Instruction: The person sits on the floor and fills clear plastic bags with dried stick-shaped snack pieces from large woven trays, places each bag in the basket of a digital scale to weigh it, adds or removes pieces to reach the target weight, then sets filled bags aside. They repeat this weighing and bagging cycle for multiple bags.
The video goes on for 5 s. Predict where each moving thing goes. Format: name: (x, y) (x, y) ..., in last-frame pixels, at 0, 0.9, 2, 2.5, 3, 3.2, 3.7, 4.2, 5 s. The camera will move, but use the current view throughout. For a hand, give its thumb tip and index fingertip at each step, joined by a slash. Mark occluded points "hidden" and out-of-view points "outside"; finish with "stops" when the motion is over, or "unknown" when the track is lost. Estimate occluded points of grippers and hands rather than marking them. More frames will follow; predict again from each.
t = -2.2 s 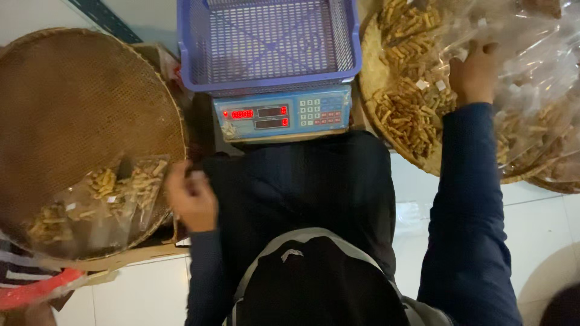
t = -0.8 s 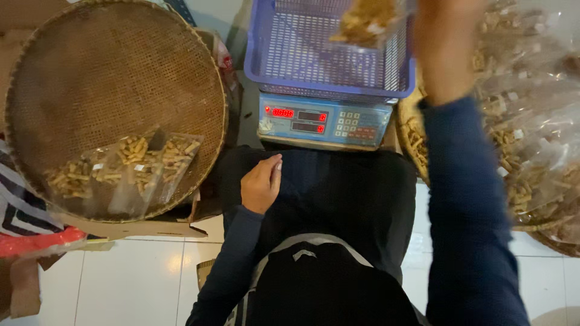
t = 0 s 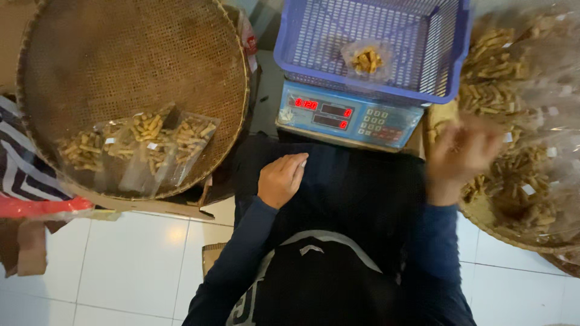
clear plastic bag of snack sticks: (366, 60) (366, 60) (290, 33) (201, 142) (211, 142) (219, 143) stops
clear plastic bag of snack sticks: hidden hidden hidden hidden (574, 240) (574, 240) outside outside (435, 76)
left hand: (303, 162)/(304, 156) (309, 171)/(311, 165) (187, 175)/(185, 170) (184, 165)/(172, 151) (206, 178)/(203, 167) (234, 183)/(232, 173) (333, 180)/(336, 175) (331, 182)/(334, 176) (326, 182)/(328, 176)
right hand: (451, 126)/(458, 123) (470, 166)/(491, 170) (320, 34)/(320, 33) (220, 173)/(217, 166) (473, 179)/(484, 166) outside outside outside (502, 64)/(508, 57)

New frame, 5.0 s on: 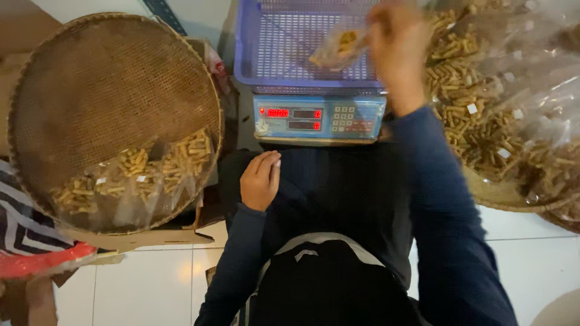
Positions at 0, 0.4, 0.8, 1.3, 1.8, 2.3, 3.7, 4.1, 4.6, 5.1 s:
clear plastic bag of snack sticks: (339, 50) (314, 49) (316, 50) (316, 50) (312, 44) (305, 87) (293, 133) (300, 120) (328, 57) (325, 58)
left hand: (277, 161)/(277, 155) (273, 153)/(272, 147) (278, 151)/(277, 143) (279, 154)/(277, 147) (332, 163)/(336, 157) (294, 116)/(304, 96) (272, 132)/(286, 121) (284, 114)/(300, 102) (318, 31)/(330, 41) (303, 43)/(290, 47)
right hand: (380, 26)/(381, 20) (349, 62)/(344, 54) (380, 78)/(377, 65) (341, 85)/(328, 61) (328, 40)/(335, 42) (378, 82)/(374, 86) (431, 126)/(436, 113) (443, 111)/(458, 87) (372, 54)/(367, 44) (355, 59)/(356, 59)

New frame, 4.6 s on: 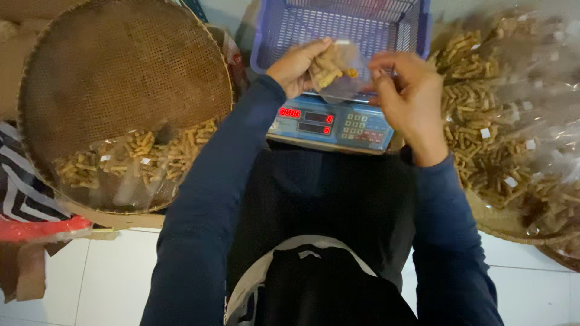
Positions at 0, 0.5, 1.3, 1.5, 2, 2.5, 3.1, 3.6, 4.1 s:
left hand: (328, 39)/(340, 50) (312, 49)/(300, 51) (237, 86)/(232, 74) (242, 67)/(237, 55) (285, 90)/(280, 73) (287, 91)/(284, 75) (285, 126)/(287, 118) stops
right hand: (376, 71)/(373, 61) (360, 74)/(361, 73) (396, 143)/(401, 135) (395, 143)/(401, 135) (392, 142)/(394, 136) (394, 125)/(398, 118) (333, 86)/(321, 70) (335, 87)/(326, 71) (327, 85)/(322, 71)

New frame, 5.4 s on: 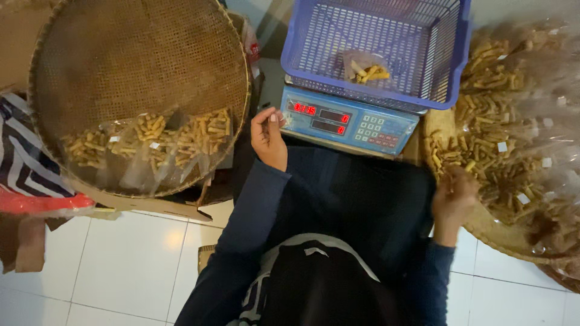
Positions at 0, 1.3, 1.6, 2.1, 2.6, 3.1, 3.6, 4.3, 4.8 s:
clear plastic bag of snack sticks: (366, 70) (206, 57) (177, 124) (187, 121) stops
clear plastic bag of snack sticks: hidden hidden hidden outside (564, 234) (547, 231) (483, 85) (379, 67) (381, 68)
left hand: (272, 118)/(272, 112) (164, 65)/(162, 50) (158, 135)/(143, 125) (138, 161)/(115, 152) (269, 155)/(266, 144) (295, 155)/(296, 149) (305, 152)/(306, 146) (303, 147)/(304, 141) (310, 148)/(311, 142)
right hand: (448, 176)/(451, 168) (408, 159)/(406, 157) (411, 172)/(411, 166) (538, 206)/(551, 195) (553, 195)/(579, 191) (562, 212)/(572, 210) outside (374, 94)/(380, 92) (423, 143)/(438, 135)

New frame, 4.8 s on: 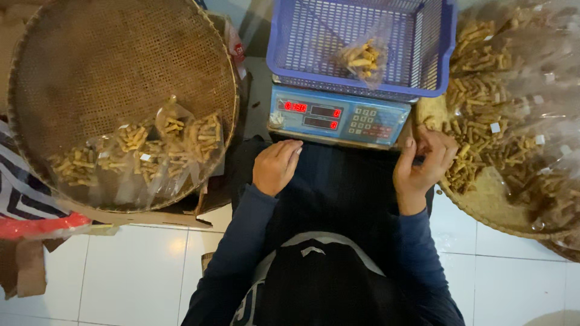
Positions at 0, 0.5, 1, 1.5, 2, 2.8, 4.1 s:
clear plastic bag of snack sticks: (363, 60) (363, 60) (357, 68) (374, 31) (345, 135) (346, 147) (310, 142)
left hand: (299, 149)/(299, 143) (304, 158)/(304, 153) (306, 172)/(307, 166) (362, 166)/(374, 155) (335, 134)/(346, 124) (326, 146)/(342, 138) (285, 139)/(307, 123)
right hand: (411, 135)/(424, 125) (398, 74)/(391, 55) (385, 80)/(379, 67) (435, 24)/(437, 27) (426, 179)/(418, 170) (394, 179)/(392, 153) (415, 173)/(422, 153)

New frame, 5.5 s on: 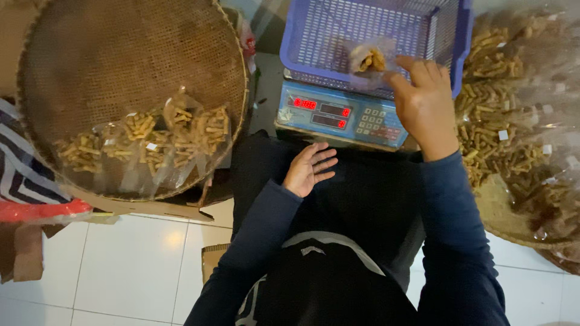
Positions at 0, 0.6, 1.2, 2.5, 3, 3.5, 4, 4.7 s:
clear plastic bag of snack sticks: (371, 61) (377, 52) (377, 52) (377, 52) (377, 52) (377, 52) (382, 33) (85, 55)
left hand: (314, 146)/(327, 145) (319, 145)/(328, 144) (333, 139)/(341, 139) (337, 157)/(341, 156) (330, 153)/(333, 152) (339, 135)/(340, 128) (388, 28)/(382, 17) (50, 55)/(44, 45)
right hand: (399, 86)/(393, 83) (461, 85)/(458, 69) (452, 156)/(468, 142) (485, 129)/(490, 121) (439, 85)/(443, 76) (456, 108)/(464, 104) (457, 105)/(460, 102) (453, 112)/(458, 105)

